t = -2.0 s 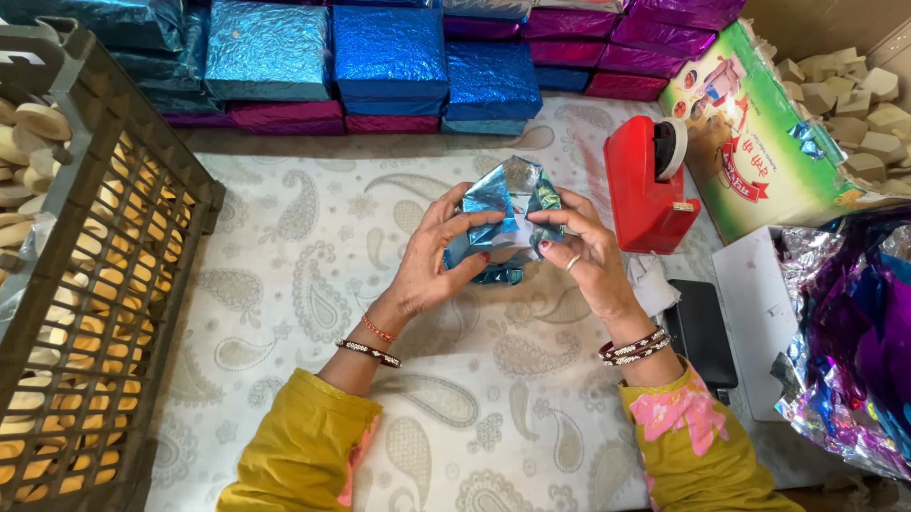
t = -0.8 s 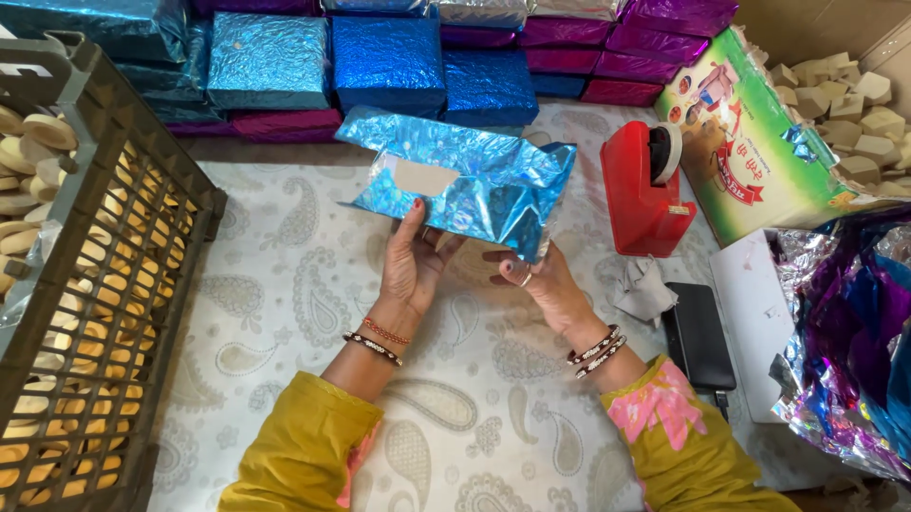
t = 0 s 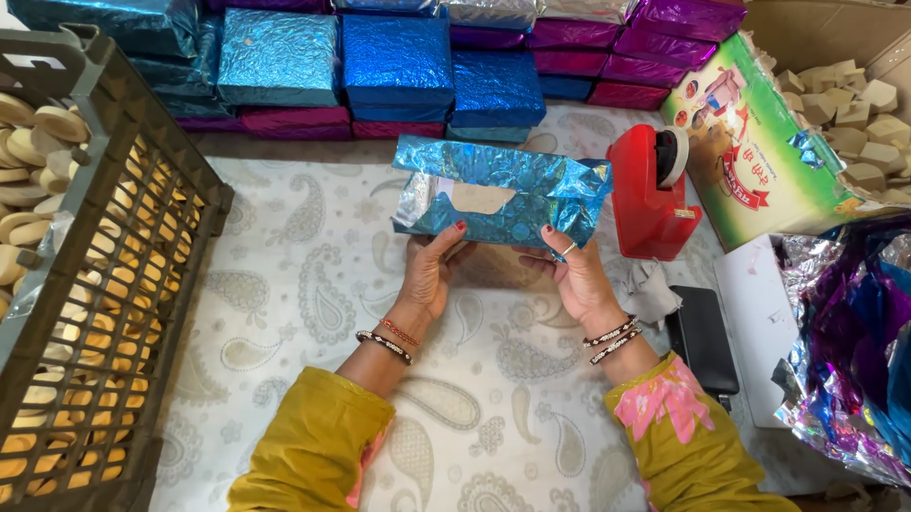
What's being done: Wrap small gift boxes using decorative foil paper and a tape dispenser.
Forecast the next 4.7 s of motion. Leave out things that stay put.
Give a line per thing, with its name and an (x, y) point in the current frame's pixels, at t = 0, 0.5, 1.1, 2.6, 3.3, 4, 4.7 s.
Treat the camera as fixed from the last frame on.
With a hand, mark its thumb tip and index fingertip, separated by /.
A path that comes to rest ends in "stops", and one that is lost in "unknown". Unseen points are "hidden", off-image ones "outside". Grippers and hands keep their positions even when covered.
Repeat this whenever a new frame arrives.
small white cardboard box: (495, 202) (487, 238) (489, 250) (484, 251) (485, 250) (480, 246) (481, 235)
blue and silver foil sheet: (504, 193) (494, 233) (489, 244) stops
left hand: (459, 228)/(455, 209) (476, 243)/(471, 233) (507, 273)/(501, 251) (494, 271)/(497, 245) (472, 262)/(474, 246) (470, 256)/(465, 253) (468, 258)/(466, 254)
right hand: (548, 229)/(539, 214) (537, 243)/(529, 246) (556, 244)/(534, 218) (527, 226)/(526, 217) (501, 242)/(501, 226) (497, 230)/(491, 223) (512, 181)/(515, 179)

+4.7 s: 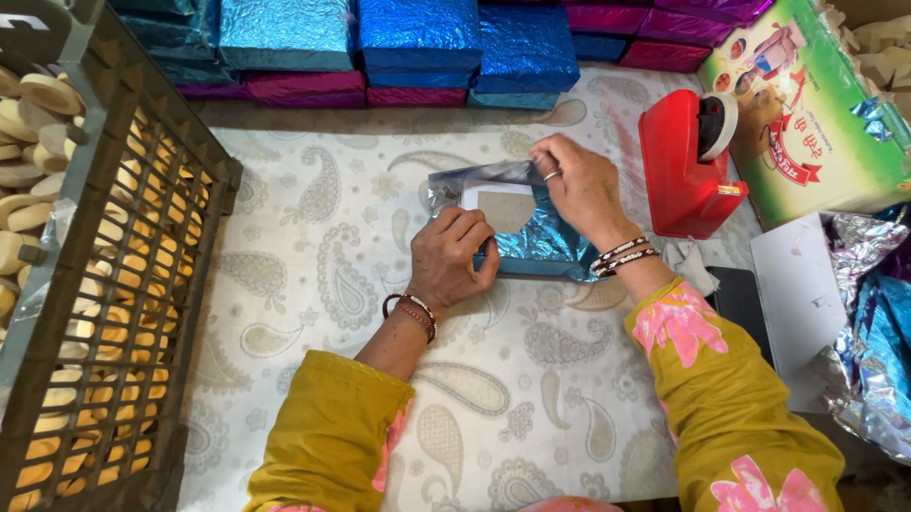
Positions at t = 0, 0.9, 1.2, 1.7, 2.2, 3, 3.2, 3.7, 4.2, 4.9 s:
small white cardboard box: (504, 216) (511, 221) (511, 220) (518, 224) (510, 220) (508, 225) (509, 225) (519, 226) stops
blue and silver foil sheet: (512, 225) (524, 214) (525, 215) (528, 225) (519, 229) (514, 278) (513, 278) (516, 280) stops
left hand: (489, 241)/(487, 236) (499, 254)/(502, 216) (501, 260)/(500, 213) (478, 246)/(491, 206) (466, 229)/(451, 237) (439, 222)/(418, 195) (438, 232)/(419, 184) (437, 236)/(424, 191) (437, 238)/(423, 193) (471, 220)/(468, 203)
right hand: (536, 155)/(539, 153) (580, 206)/(595, 172) (584, 223)/(583, 203) (595, 281)/(573, 274) (536, 237)/(524, 202) (519, 267)/(523, 204) (516, 280)/(515, 208) (530, 277)/(525, 209) (534, 281)/(529, 210) (546, 259)/(537, 227)

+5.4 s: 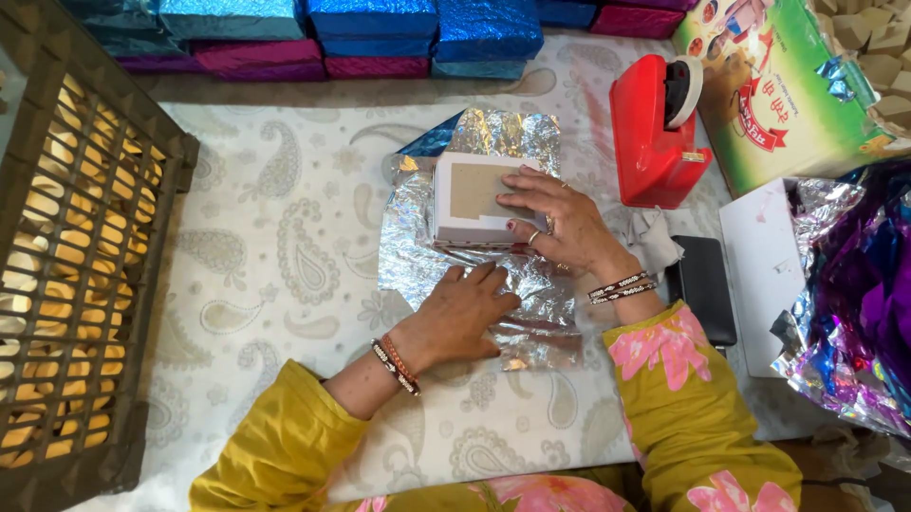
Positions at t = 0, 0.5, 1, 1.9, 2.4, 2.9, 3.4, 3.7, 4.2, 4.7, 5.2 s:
blue and silver foil sheet: (481, 247) (481, 217) (503, 197) (494, 191) (497, 190) (492, 186) (488, 185) (486, 185) (497, 184) (489, 189) (483, 199)
left hand: (493, 347)/(512, 307) (509, 283)/(515, 271) (508, 190)/(499, 190) (430, 221)/(425, 208) (480, 223)/(482, 213) (493, 230)/(494, 201) (491, 222)/(491, 201) (483, 184)/(485, 177) (468, 132)/(467, 107) (486, 147)/(491, 100) (486, 161)/(490, 160)
right hand: (512, 229)/(502, 200) (544, 197)/(511, 193) (598, 176)/(576, 197) (535, 189)/(543, 170) (536, 188)/(543, 174) (543, 177)/(554, 168) (512, 205)/(516, 185) (513, 207)/(507, 181) stops

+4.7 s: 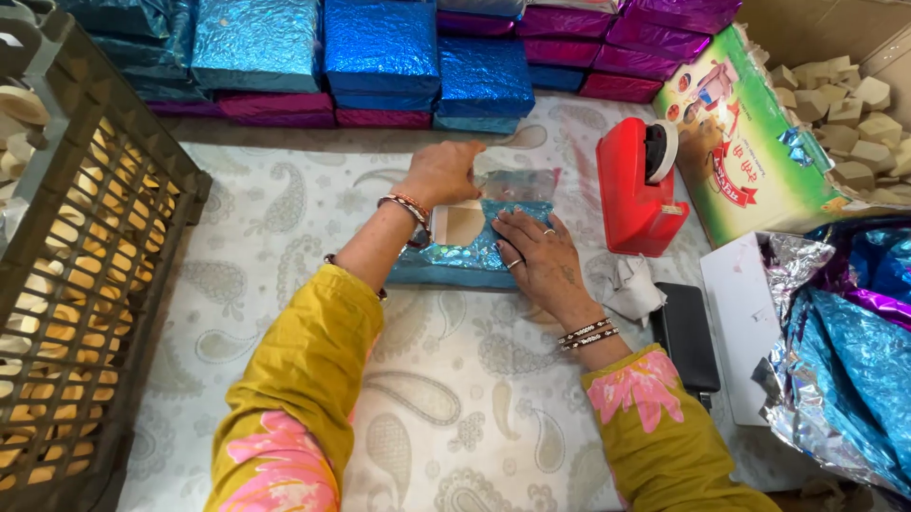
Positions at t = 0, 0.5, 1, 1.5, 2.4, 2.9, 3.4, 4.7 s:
blue and silver foil sheet: (481, 232) (474, 241) (476, 242) (474, 242) (476, 244) (473, 246) stops
left hand: (480, 194)/(486, 152) (479, 206)/(483, 205) (474, 231)/(474, 227) (493, 277)/(475, 234) (492, 244)/(488, 210) (477, 230)/(486, 196) (483, 225)/(482, 223) (495, 282)/(488, 234)
right hand: (502, 248)/(496, 224) (501, 246)/(496, 223) (501, 249)/(500, 229) (501, 249)/(501, 227) (513, 236)/(511, 219) (515, 220)/(514, 216) (517, 240)/(512, 232) (499, 258)/(511, 236)

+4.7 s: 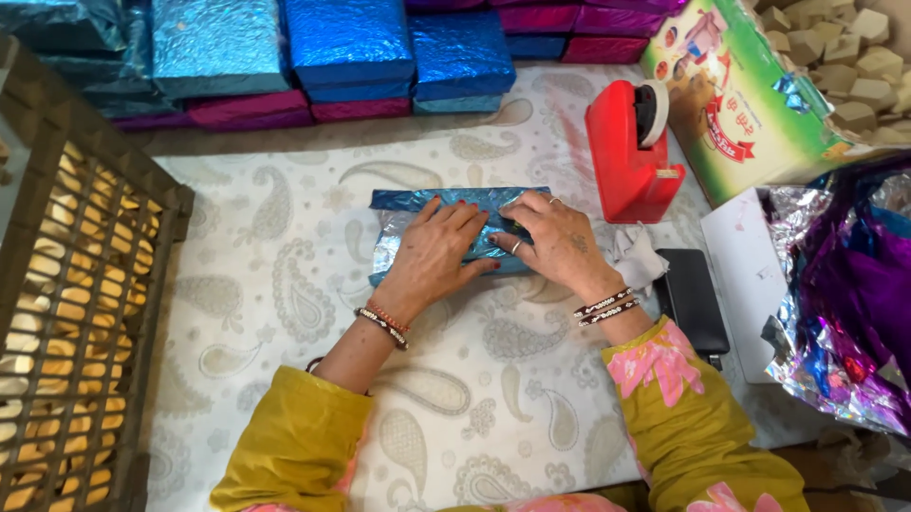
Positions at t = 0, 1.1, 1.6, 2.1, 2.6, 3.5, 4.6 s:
strip of clear tape: hidden hidden hidden (652, 155) (657, 152) (664, 185) (663, 187)
right hand: (497, 240)/(507, 216) (514, 245)/(513, 224) (689, 161)/(692, 156) (659, 162)/(659, 165) (672, 164)/(667, 156) (668, 192)/(676, 186) (664, 190)/(661, 194)

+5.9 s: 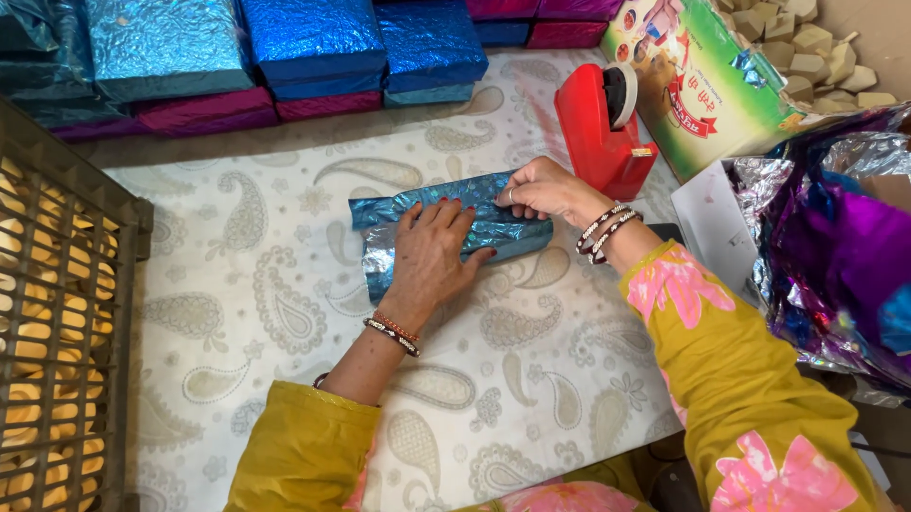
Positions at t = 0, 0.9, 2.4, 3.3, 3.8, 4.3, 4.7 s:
left hand: (490, 255)/(470, 211) (493, 255)/(472, 210) (472, 259)/(459, 210) (464, 257)/(452, 219) stops
right hand: (499, 199)/(507, 208) (528, 212)/(548, 219) (485, 251)/(486, 210) (678, 123)/(683, 123) (645, 136)/(644, 138) (653, 126)/(651, 127) (653, 152)/(647, 146)

